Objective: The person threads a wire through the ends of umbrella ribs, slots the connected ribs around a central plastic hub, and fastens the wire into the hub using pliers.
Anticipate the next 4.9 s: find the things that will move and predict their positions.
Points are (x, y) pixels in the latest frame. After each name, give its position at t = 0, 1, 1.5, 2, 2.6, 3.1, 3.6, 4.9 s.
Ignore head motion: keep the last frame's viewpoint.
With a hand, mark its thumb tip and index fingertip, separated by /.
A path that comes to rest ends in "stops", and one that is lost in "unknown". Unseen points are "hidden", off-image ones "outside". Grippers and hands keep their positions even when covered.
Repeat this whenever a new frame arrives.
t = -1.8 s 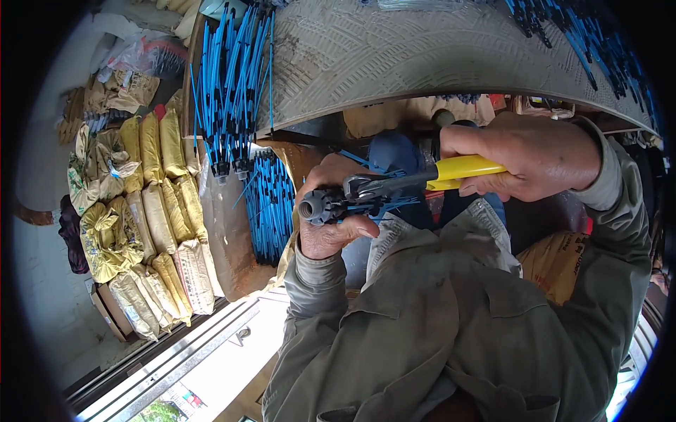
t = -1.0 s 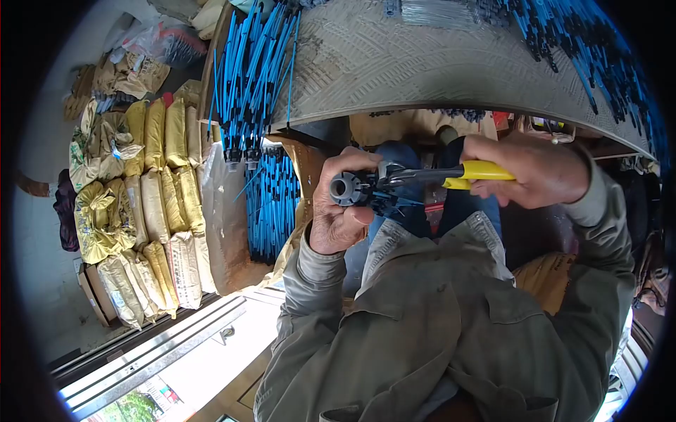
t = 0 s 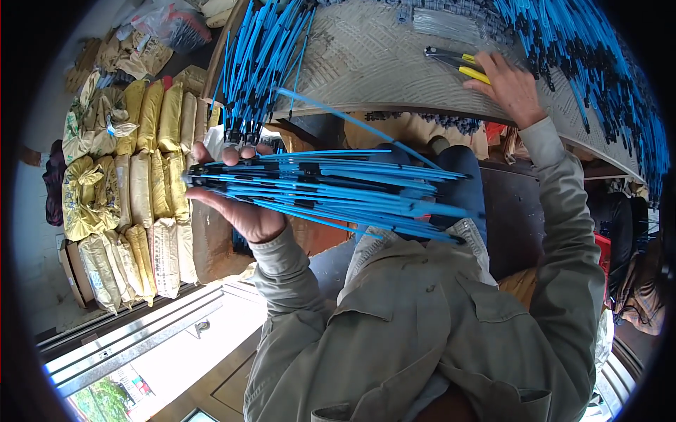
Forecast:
yellow-handled pliers: (459, 62) (464, 76) stops
bundle of blue umbrella ribs: (322, 188) (392, 215) (419, 237) (429, 236) (415, 236) (414, 250) (416, 240) (406, 224)
thin metal wire: hidden (406, 197) hidden hidden hidden (412, 244) hidden hidden
left hand: (190, 200)/(208, 145) (362, 193)/(378, 192) (408, 233)/(411, 225) (413, 241)/(415, 225) (383, 207)/(377, 203) (402, 263)/(412, 240) (388, 246)/(397, 235) (398, 227)/(394, 219)
right hand: (473, 86)/(480, 62) (412, 232)/(399, 213) (416, 235)/(414, 225) (437, 241)/(430, 228) (441, 272)/(450, 260) (426, 254)/(440, 247) (428, 244)/(440, 242) (410, 215)/(415, 215)

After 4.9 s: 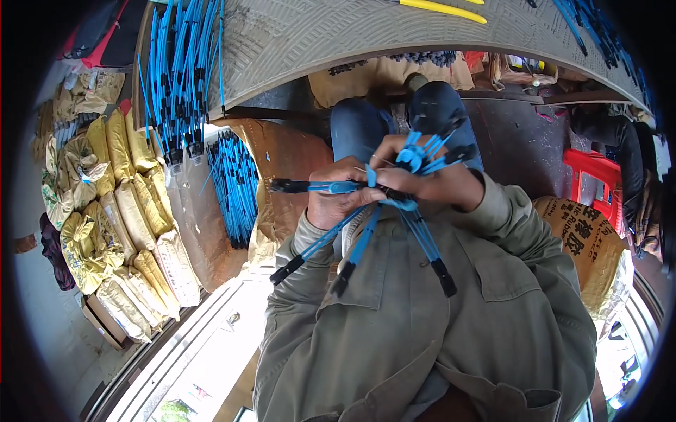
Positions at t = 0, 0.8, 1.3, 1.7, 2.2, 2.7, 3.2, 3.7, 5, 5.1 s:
bundle of blue umbrella ribs: (386, 192) (376, 186) (384, 193) (386, 196) (381, 179) (371, 183) (369, 206) (367, 196) (364, 185) (365, 198)
gray plastic hub: hidden hidden hidden hidden hidden hidden hidden hidden (330, 55) (339, 87)
left hand: (378, 195)/(372, 186) (357, 162)/(355, 149) (367, 171)/(363, 156) (373, 176)/(366, 160) (367, 162)/(360, 152) (363, 171)/(361, 159) (350, 208)/(358, 199) (361, 206)/(354, 182) (357, 201)/(363, 168) (359, 206)/(365, 173)
right hand: (384, 183)/(392, 180) (371, 178)/(389, 178) (376, 180)/(389, 185) (378, 179)/(388, 187) (376, 155)/(387, 166) (357, 158)/(369, 157) (371, 217)/(374, 184) (374, 205)/(375, 174) (325, 61)/(308, 30) (329, 79)/(309, 44)

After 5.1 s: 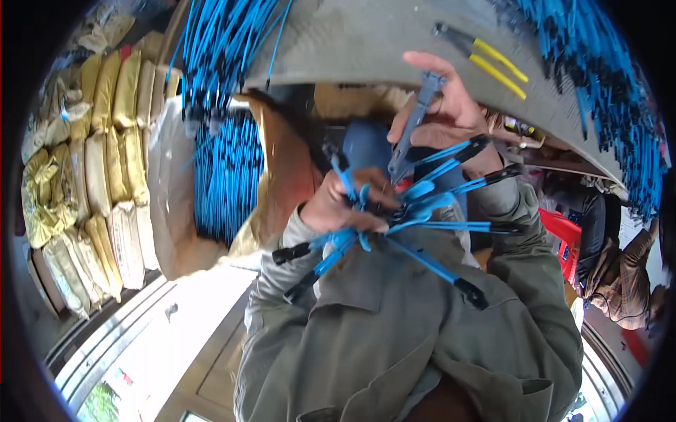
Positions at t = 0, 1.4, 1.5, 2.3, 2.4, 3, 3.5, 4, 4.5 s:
bundle of blue umbrella ribs: (386, 224) (395, 232) (397, 234) (402, 245) (402, 244) (397, 246) (396, 244) (393, 248) (399, 270)
gray plastic hub: (416, 121) (398, 212) (394, 213) (403, 222) (403, 221) (400, 231) (398, 229) (397, 235) (405, 257)
thin metal wire: hidden hidden hidden hidden hidden (405, 214) (388, 220) (396, 217) (394, 243)
left hand: (378, 229)/(392, 201) (396, 229)/(389, 209) (392, 231)/(381, 209) (399, 247)/(389, 227) (399, 247)/(389, 225) (392, 252)/(382, 232) (392, 244)/(382, 218) (388, 251)/(390, 225) (386, 260)/(390, 236)
right hand: (414, 111)/(402, 71) (410, 224)/(410, 200) (405, 223)/(402, 199) (409, 238)/(392, 209) (411, 234)/(395, 208) (412, 234)/(403, 222) (410, 240)/(405, 218) (407, 251)/(407, 217) (412, 272)/(412, 244)

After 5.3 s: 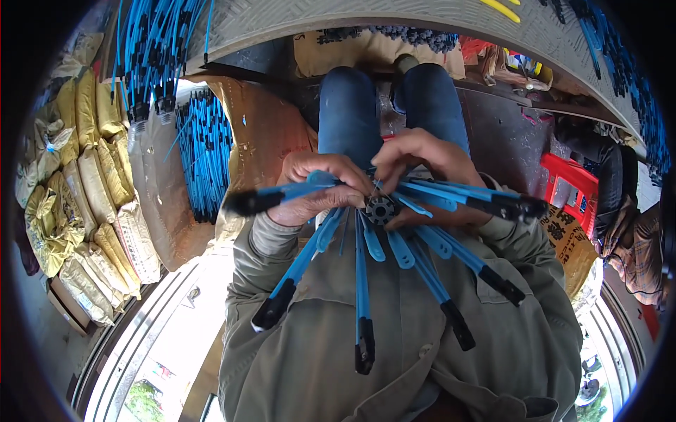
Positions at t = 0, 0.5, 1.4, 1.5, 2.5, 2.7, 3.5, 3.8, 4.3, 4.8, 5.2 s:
yellow-handled pliers: (501, 7) (501, 7) (501, 7) (501, 7) (501, 7) (501, 7) outside (494, 41) (455, 109) (502, 151) (457, 139)
bundle of blue umbrella ribs: (380, 224) (351, 132) (382, 166) (365, 185) (357, 218) (356, 194) (416, 129) (391, 133) (315, 136) (384, 158) (408, 163)
gray plastic hub: (380, 209) (356, 119) (379, 181) (361, 187) (354, 214) (352, 191) hidden hidden (315, 152) (377, 184) (402, 178)
thin metal wire: (376, 190) (387, 178) (404, 160) (386, 174) (368, 193) (362, 171) hidden hidden hidden hidden hidden
left hand: (361, 204)/(360, 194) (288, 166)/(254, 131) (384, 188)/(375, 159) (377, 205)/(362, 166) (390, 229)/(375, 196) (379, 194)/(363, 175) (431, 170)/(423, 147) (409, 174)/(406, 149) (336, 155)/(321, 139) (402, 194)/(395, 174) (422, 190)/(417, 170)
right hand: (389, 229)/(384, 181) (353, 150)/(362, 116) (387, 194)/(394, 141) (399, 201)/(390, 151) (375, 207)/(375, 194) (381, 183)/(380, 172) outside (504, 11)/(502, 14) (459, 116)/(458, 89) (460, 150)/(476, 126) (446, 120)/(447, 98)

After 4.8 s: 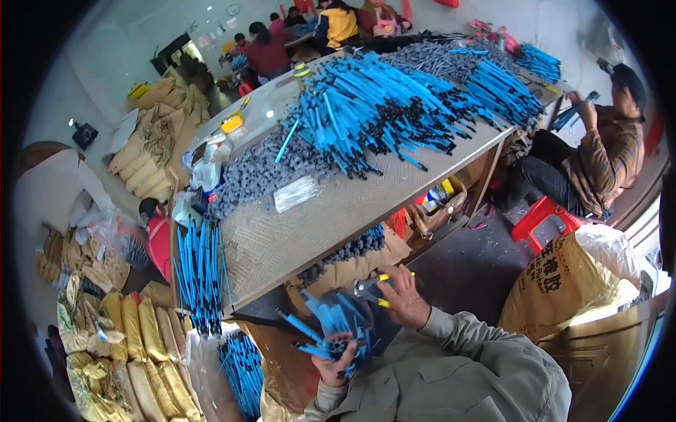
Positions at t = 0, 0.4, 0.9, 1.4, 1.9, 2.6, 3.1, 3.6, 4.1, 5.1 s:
yellow-handled pliers: (375, 288) (365, 299) (218, 250) (194, 264) (368, 309) (397, 325) (395, 328) stops
bundle of blue umbrella ribs: (334, 330) (346, 327) (333, 347) (318, 358) (299, 353) (324, 331) (327, 328) (320, 327) (324, 326) (339, 333)
gray plastic hub: (337, 345) (348, 336) (336, 356) (322, 365) (311, 363) (329, 344) (330, 343) (326, 342) (331, 339) (342, 345)
left hand: (355, 345)/(345, 336) (361, 336)/(353, 328) (350, 352)/(341, 344) (336, 362)/(328, 352) (324, 357)/(315, 352) (344, 336)/(335, 330) (346, 337)/(337, 329) (344, 336)/(333, 328) (345, 335)/(334, 328) (358, 343)/(349, 333)
right hand: (390, 304)/(380, 285) (376, 293)/(363, 282) (231, 258)/(232, 253) (214, 270)/(213, 267) (388, 317)/(383, 307) (401, 336)/(399, 327) stops

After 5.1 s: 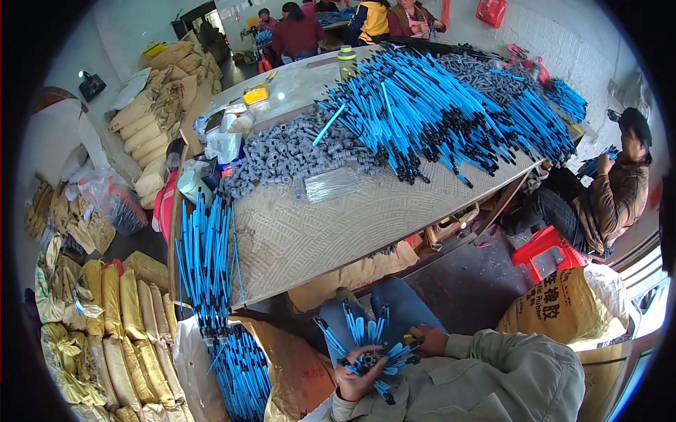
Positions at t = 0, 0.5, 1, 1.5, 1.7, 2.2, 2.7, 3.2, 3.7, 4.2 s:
yellow-handled pliers: (408, 343) (421, 311) (391, 328) (388, 340) (391, 338) (387, 336) (409, 346) (389, 339) (397, 333) (402, 334)
bundle of blue umbrella ribs: (364, 348) (341, 348) (358, 387) (366, 377) (362, 376) (360, 374) (367, 375) (354, 377) (365, 372) (362, 371)
gray plastic hub: (367, 361) (342, 362) (349, 385) (359, 376) (357, 373) (353, 371) (362, 372) (349, 376) (360, 371) (357, 368)
thin metal wire: hidden hidden (358, 375) (370, 369) (367, 368) (370, 368) (374, 368) (360, 371) (371, 366) (368, 361)
left hand: (383, 360)/(374, 349) (359, 358)/(350, 349) (374, 376)/(363, 364) (372, 371)/(368, 358) (368, 371)/(366, 354) (366, 370)/(365, 350) (388, 381)/(369, 349) (380, 378)/(356, 353) (389, 371)/(367, 344) (386, 371)/(364, 344)
right hand: (412, 352)/(408, 343) (420, 322)/(415, 313) (392, 309)/(380, 318) (391, 336)/(377, 333) (391, 334)/(378, 321) (392, 329)/(381, 319) (427, 340)/(408, 328) (403, 329)/(382, 325) (400, 321)/(390, 317) (412, 331)/(402, 318)

